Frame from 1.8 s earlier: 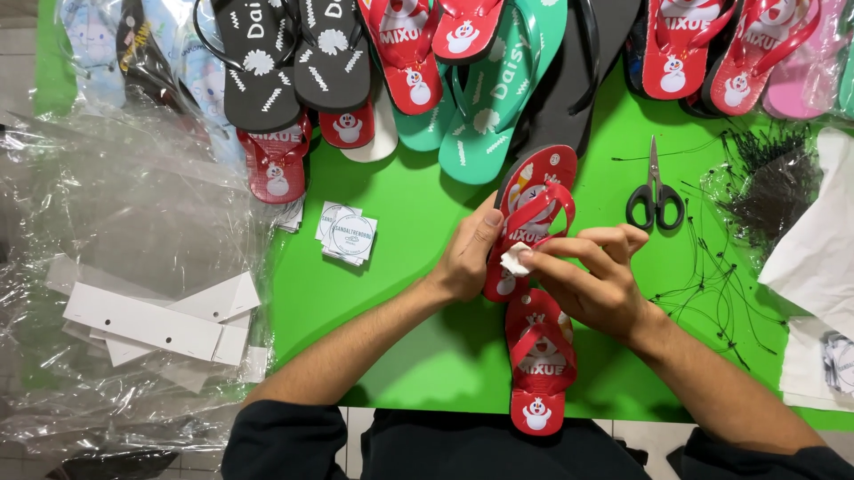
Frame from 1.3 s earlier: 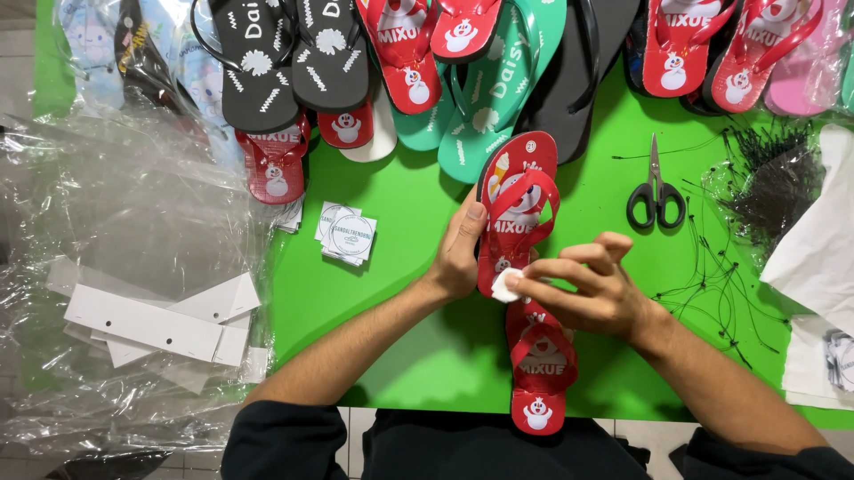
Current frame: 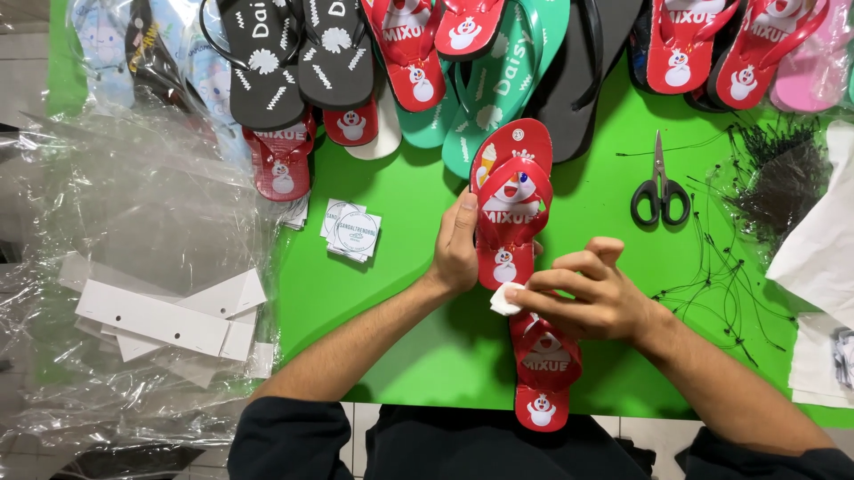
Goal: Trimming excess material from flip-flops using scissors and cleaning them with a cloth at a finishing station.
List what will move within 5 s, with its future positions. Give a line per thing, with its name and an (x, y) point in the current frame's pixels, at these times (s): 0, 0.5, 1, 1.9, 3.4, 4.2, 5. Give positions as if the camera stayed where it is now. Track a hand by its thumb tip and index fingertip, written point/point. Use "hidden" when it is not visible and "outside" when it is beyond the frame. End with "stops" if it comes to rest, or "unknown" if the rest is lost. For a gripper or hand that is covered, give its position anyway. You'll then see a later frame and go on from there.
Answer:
red Mixue flip-flop: (511, 204) (521, 213) (521, 214) (543, 228) (540, 222) (525, 207) (543, 231)
small white cloth wad: (506, 299) (536, 243) (503, 295) (607, 221) (594, 229) (560, 232) (573, 222)
left hand: (477, 198)/(522, 196) (489, 203)/(527, 206) (489, 199)/(526, 200) (511, 206)/(537, 215) (505, 204)/(521, 220) (492, 195)/(517, 164) (545, 269)/(533, 175)
right hand: (531, 291)/(518, 293) (550, 247)/(546, 243) (529, 289)/(515, 290) (620, 232)/(617, 215) (608, 233)/(603, 224) (570, 233)/(559, 228) (578, 225)/(570, 228)

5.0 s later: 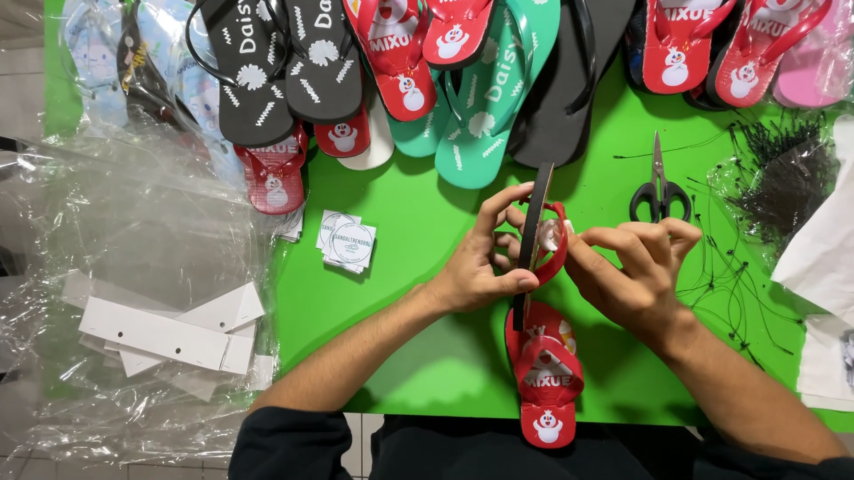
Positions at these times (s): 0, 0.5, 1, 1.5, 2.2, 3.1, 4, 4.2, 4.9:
red Mixue flip-flop: (536, 241) (518, 229) (532, 229) (544, 234) (518, 222) (536, 255) stops
small white cloth wad: (566, 232) (544, 251) (567, 231) (565, 256) (540, 257) (571, 243) (540, 321) (585, 251) (553, 276)
left hand: (539, 280)/(525, 184) (508, 255)/(498, 169) (527, 265)/(507, 172) (542, 281)/(522, 183) (514, 253)/(483, 163) (534, 281)/(537, 185) (531, 272)/(533, 182) stops
right hand: (571, 235)/(563, 239) (549, 253)/(543, 247) (577, 240)/(571, 224) (577, 255)/(562, 243) (564, 255)/(540, 262) (581, 249)/(571, 237) (565, 305)/(547, 315) (607, 247)/(589, 248) (576, 272)/(551, 276)

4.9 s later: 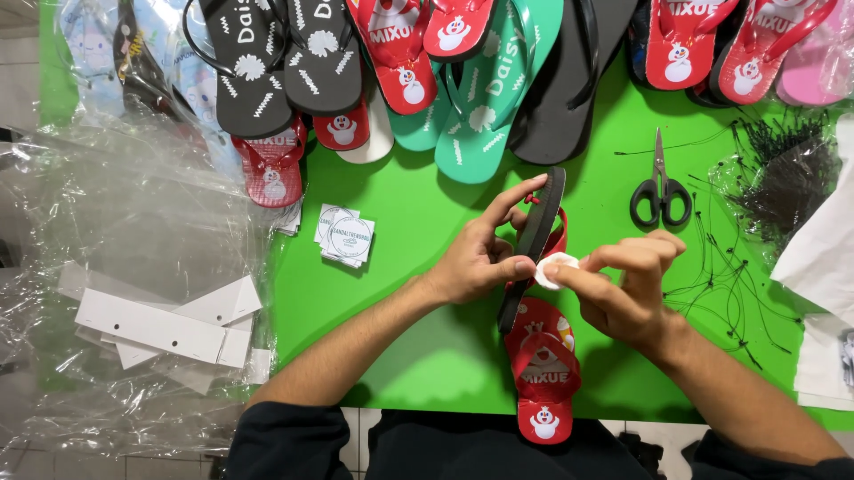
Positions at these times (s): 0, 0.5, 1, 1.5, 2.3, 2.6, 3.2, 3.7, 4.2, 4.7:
red Mixue flip-flop: (535, 247) (533, 245) (526, 253) (520, 251) (508, 241) (502, 236) (504, 235) (513, 234) (506, 225) (500, 221)
small white cloth wad: (554, 271) (531, 292) (590, 238) (581, 227) (561, 235) (551, 248) (529, 280) (550, 247) (507, 304) (502, 305)
left hand: (535, 266)/(538, 178) (522, 257)/(533, 175) (511, 253)/(559, 225) (501, 253)/(549, 234) (487, 229)/(542, 217) (472, 217)/(519, 217) (465, 212)/(527, 213) (491, 236)/(527, 216) (489, 232)/(528, 210) (488, 230)/(526, 206)
right hand: (577, 267)/(552, 270) (550, 281)/(527, 293) (605, 239)/(588, 234) (590, 227)/(570, 230) (566, 239)/(560, 234) (554, 250)/(548, 249) (548, 276)/(529, 283) (551, 257)/(549, 251) (531, 301)/(513, 304) (524, 309)/(509, 310)

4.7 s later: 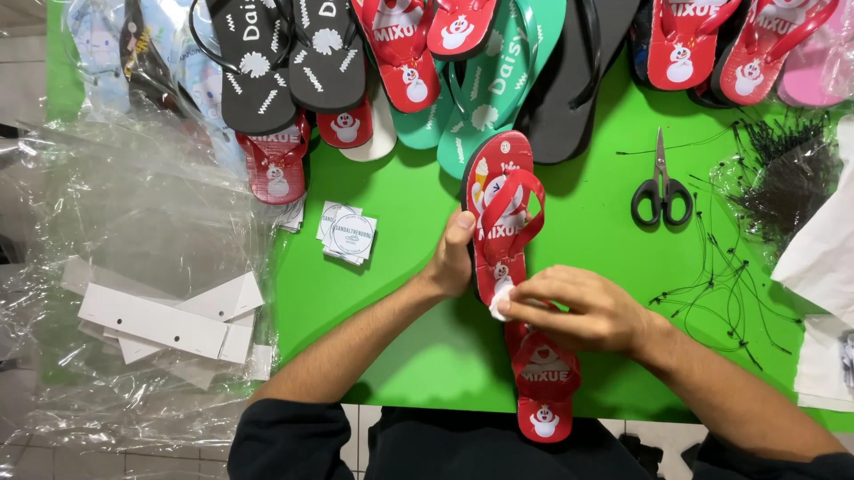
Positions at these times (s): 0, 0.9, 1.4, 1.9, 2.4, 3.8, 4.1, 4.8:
red Mixue flip-flop: (500, 220) (521, 227) (510, 220) (503, 217) (491, 219) (473, 233) stops
red Mixue flip-flop: (543, 369) (543, 369) (543, 369) (543, 369) (543, 369) (571, 270) (562, 273) (538, 262)
small white cloth wad: (502, 303) (512, 264) (522, 289) (528, 309) (589, 342) (645, 255) (632, 266) (583, 273)
left hand: (489, 228)/(526, 205) (500, 232)/(534, 210) (490, 228)/(531, 208) (478, 223)/(518, 207) (456, 207)/(492, 200) (535, 309)/(540, 238) (559, 352)/(551, 228) (531, 340)/(531, 216)
right hand: (524, 307)/(509, 308) (528, 278)/(509, 271) (537, 292)/(522, 297) (548, 307)/(532, 317) (566, 331)/(576, 343) (604, 254)/(609, 253) (591, 267)/(599, 260) (586, 277)/(592, 274)

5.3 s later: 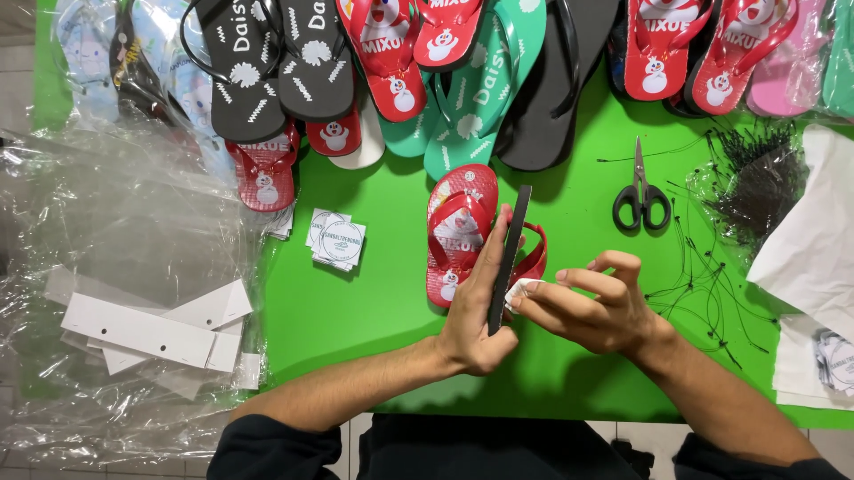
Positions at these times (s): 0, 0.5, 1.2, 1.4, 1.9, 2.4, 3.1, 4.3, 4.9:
red Mixue flip-flop: (512, 260) (516, 264) (514, 268) (520, 278) (520, 274) (522, 275) (524, 274) (520, 271) (515, 265)
small white cloth wad: (520, 293) (554, 259) (542, 269) (548, 260) (557, 261) (559, 242) (562, 240) (555, 235) (553, 236)
left hand: (505, 329)/(502, 216) (506, 330)/(504, 221) (508, 336)/(509, 229) (510, 347)/(519, 238) (505, 333)/(517, 233) (509, 337)/(524, 232) (512, 337)/(522, 232) (509, 333)/(515, 227) (492, 325)/(510, 228)
right hand: (525, 283)/(519, 303) (564, 256)/(540, 266) (551, 273)/(534, 278) (556, 267)/(544, 267) (565, 264)/(560, 258) (570, 240)/(555, 239) (570, 241)/(549, 244) (566, 231)/(553, 237) (564, 237)/(561, 237)

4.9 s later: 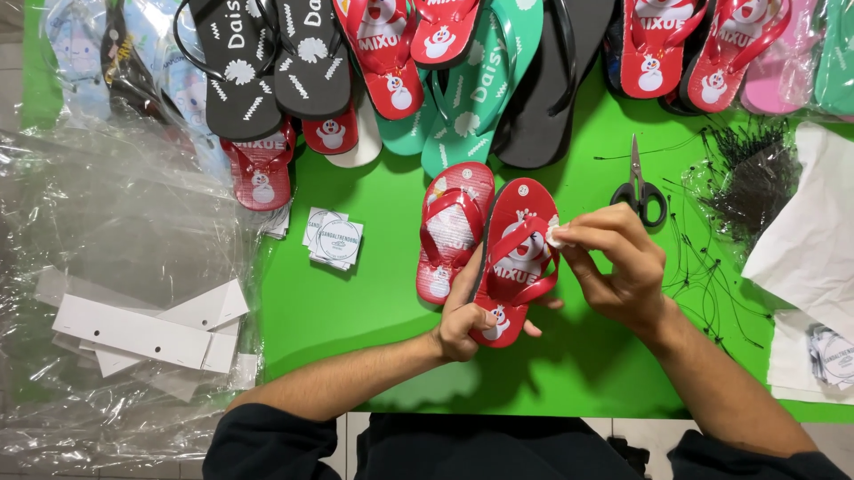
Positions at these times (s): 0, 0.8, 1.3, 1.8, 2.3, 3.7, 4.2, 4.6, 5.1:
red Mixue flip-flop: (515, 263) (514, 266) (508, 254) (502, 257) (500, 250) (516, 251) stops
small white cloth wad: (554, 233) (557, 284) (556, 299) (523, 275) (533, 260) (526, 287) (510, 333) (508, 285) (517, 295)
left hand: (492, 323)/(509, 226) (492, 328)/(514, 249) (499, 317)/(490, 226) (504, 314)/(483, 238) (510, 306)/(492, 235) (489, 298)/(501, 221) (473, 289)/(491, 212) stops
right hand: (565, 235)/(561, 234) (560, 290)/(555, 290) (563, 298)/(552, 306) (534, 278)/(521, 288) (542, 264)/(533, 272) (539, 294)/(526, 291) (527, 336)/(511, 337) (522, 295)/(512, 294) (528, 303)/(515, 306)

